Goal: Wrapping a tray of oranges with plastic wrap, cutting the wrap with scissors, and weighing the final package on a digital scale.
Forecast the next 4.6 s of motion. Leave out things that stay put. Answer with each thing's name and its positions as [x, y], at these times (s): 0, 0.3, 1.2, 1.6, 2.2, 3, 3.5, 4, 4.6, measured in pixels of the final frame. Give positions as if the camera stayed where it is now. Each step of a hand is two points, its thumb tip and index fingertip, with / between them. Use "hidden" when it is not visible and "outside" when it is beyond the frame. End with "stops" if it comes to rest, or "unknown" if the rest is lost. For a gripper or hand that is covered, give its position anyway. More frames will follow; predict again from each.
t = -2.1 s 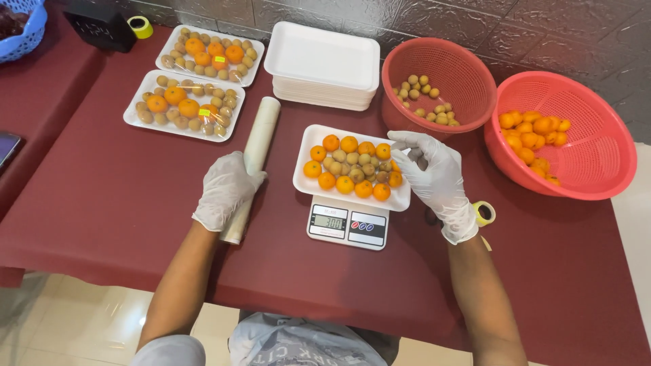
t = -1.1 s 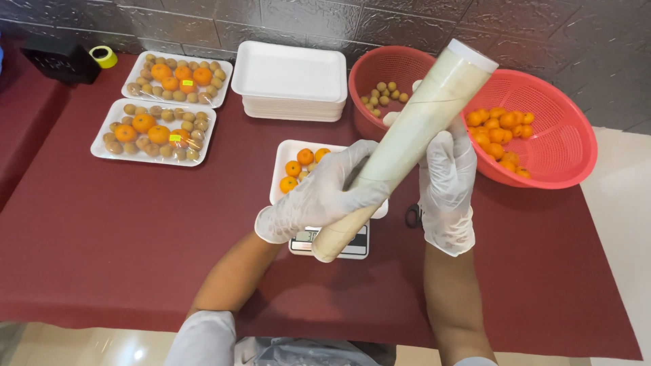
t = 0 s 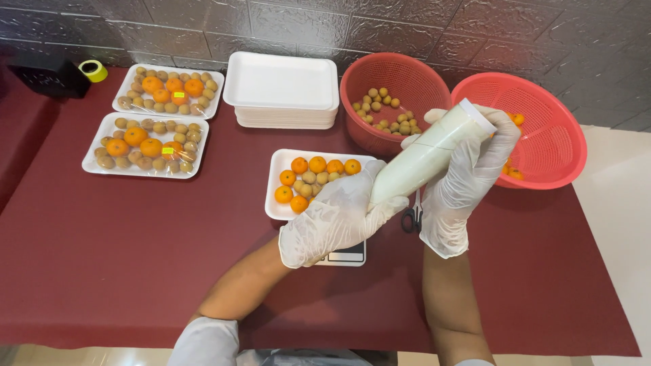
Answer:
roll of clear plastic wrap: [397, 180] [389, 181] [389, 186] [392, 186] [394, 188] [392, 178] [386, 172] [335, 136] [308, 142]
left hand: [401, 199]/[392, 178] [393, 190]/[395, 182] [394, 194]/[391, 189] [399, 198]/[403, 174] [402, 197]/[394, 182] [392, 194]/[391, 161] [389, 192]/[383, 179] [336, 157]/[331, 137] [315, 138]/[290, 98]
right hand: [474, 130]/[476, 116] [485, 137]/[476, 89] [475, 136]/[475, 108] [484, 145]/[474, 106] [443, 137]/[490, 86] [424, 161]/[492, 82] [391, 160]/[414, 95] [343, 198]/[335, 126] [317, 203]/[302, 170]

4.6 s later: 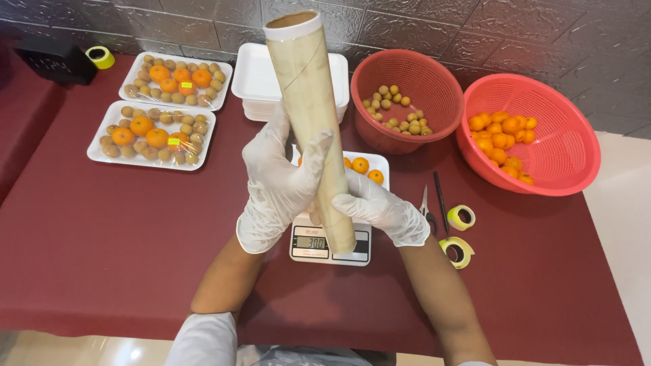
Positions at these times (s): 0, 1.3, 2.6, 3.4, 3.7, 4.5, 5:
roll of clear plastic wrap: [318, 139] [337, 160] [336, 163] [356, 153] [356, 153] [371, 148] [383, 144]
left hand: [327, 135]/[302, 92] [335, 136]/[325, 109] [330, 131]/[297, 67] [370, 159]/[320, 82] [358, 163]/[321, 84] [376, 191]/[346, 88] [385, 205]/[378, 112]
right hand: [324, 201]/[310, 167] [351, 167]/[321, 174] [364, 163]/[308, 177] [380, 174]/[376, 177] [381, 163]/[342, 167] [400, 154]/[339, 170] [397, 142]/[354, 129]

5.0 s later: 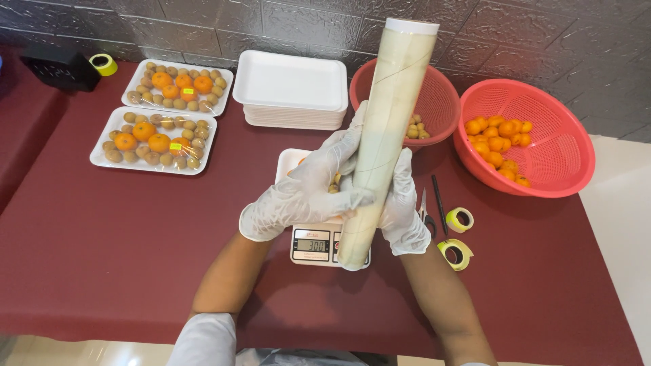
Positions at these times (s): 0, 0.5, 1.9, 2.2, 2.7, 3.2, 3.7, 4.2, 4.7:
roll of clear plastic wrap: [381, 147] [388, 147] [432, 134] [435, 134] [448, 130] [450, 133] [458, 131] [465, 129] [452, 132]
left hand: [385, 207]/[377, 116] [385, 218]/[381, 113] [375, 234]/[375, 203] [389, 235]/[376, 197] [394, 248]/[387, 190] [387, 241]/[388, 195] [380, 254]/[375, 226] [383, 263]/[383, 211] [375, 267]/[375, 223]
right hand: [395, 146]/[354, 134] [418, 154]/[361, 132] [466, 147]/[386, 148] [466, 149]/[387, 147] [480, 144]/[402, 140] [489, 145]/[405, 139] [497, 145]/[412, 136] [501, 143]/[418, 134] [488, 141]/[409, 142]

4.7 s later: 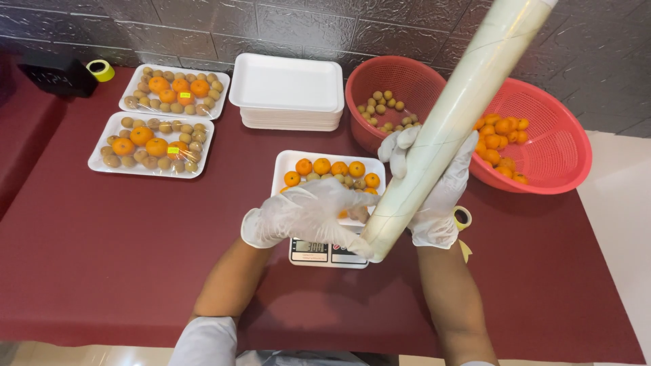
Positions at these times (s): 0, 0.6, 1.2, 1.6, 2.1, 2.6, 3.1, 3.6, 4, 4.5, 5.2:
roll of clear plastic wrap: [446, 130] [336, 173] [354, 190] [352, 191] [350, 191] [350, 192] [344, 188] [334, 210] [328, 226] [328, 230] [326, 225]
left hand: [372, 266]/[372, 223] [342, 158]/[342, 133] [390, 195]/[372, 144] [386, 200]/[373, 146] [386, 199]/[371, 146] [386, 202]/[370, 146] [381, 190]/[362, 142] [374, 203]/[361, 170] [388, 193]/[381, 151] [377, 202]/[378, 155] [352, 176]/[354, 149]
right hand: [482, 139]/[404, 141] [351, 158]/[320, 163] [424, 143]/[431, 136] [427, 142]/[426, 143] [435, 146]/[429, 153] [433, 140]/[426, 143] [432, 144]/[421, 146] [410, 151]/[411, 153] [401, 154]/[404, 156] [395, 153]/[397, 156] [388, 153]/[363, 144]

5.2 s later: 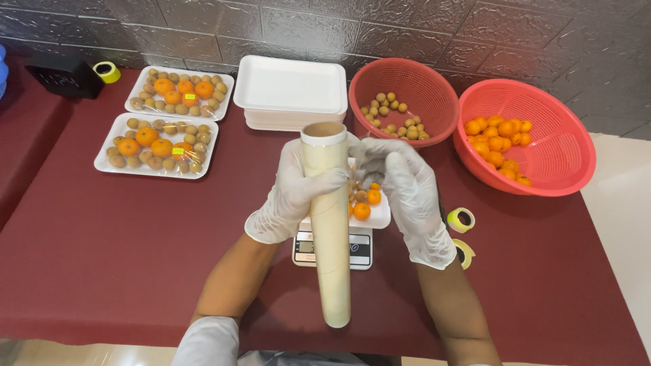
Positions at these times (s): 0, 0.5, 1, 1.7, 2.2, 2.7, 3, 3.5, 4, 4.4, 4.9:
roll of clear plastic wrap: [330, 224] [326, 215] [315, 211] [300, 201] [291, 200] [285, 195] [280, 190] [274, 184] [267, 178] [256, 172] [253, 171]
left hand: [356, 175]/[358, 149] [344, 162]/[346, 145] [338, 146]/[334, 137] [297, 133]/[304, 112] [292, 136]/[304, 113] [278, 124]/[281, 112] [276, 122]/[263, 98] [264, 119]/[262, 96] [246, 105]/[232, 83] [233, 103]/[210, 82] [229, 98]/[208, 81]
right hand: [391, 153]/[367, 144] [338, 190]/[342, 186] [348, 178]/[343, 180] [322, 204]/[319, 191] [322, 203]/[317, 199] [314, 224]/[304, 190] [313, 221]/[307, 205] [317, 212]/[310, 209] [317, 232]/[305, 200] [310, 224]/[307, 213] [311, 215]/[307, 211]

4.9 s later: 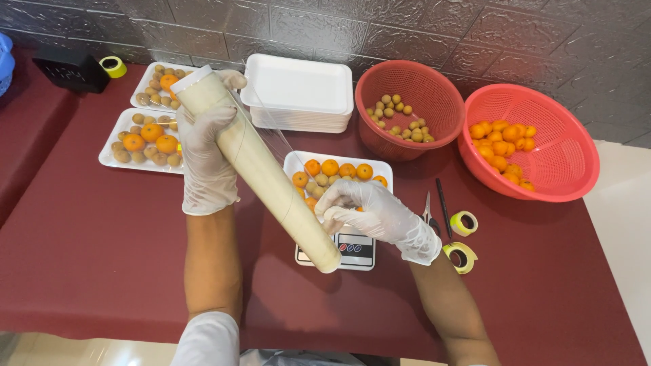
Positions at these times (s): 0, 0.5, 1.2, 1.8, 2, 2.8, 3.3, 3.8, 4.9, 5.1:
roll of clear plastic wrap: [260, 171] [248, 165] [241, 161] [292, 167] [324, 175] [406, 139] [411, 135] [410, 125] [372, 132] [365, 127]
left hand: [239, 97]/[218, 80] [217, 89]/[202, 77] [216, 85]/[191, 69] [348, 124]/[354, 78] [413, 138]/[394, 122] [389, 180]/[396, 112] [391, 170]/[399, 105] [392, 166]/[392, 107] [354, 172]/[356, 123] [346, 165]/[347, 114]
right hand: [316, 216]/[312, 212] [321, 227]/[316, 212] [319, 226]/[315, 217] [318, 245]/[311, 226] [327, 220]/[321, 169] [389, 154]/[408, 124] [395, 152]/[399, 134] [400, 149]/[400, 134] [444, 135]/[447, 116] [443, 131]/[445, 122]

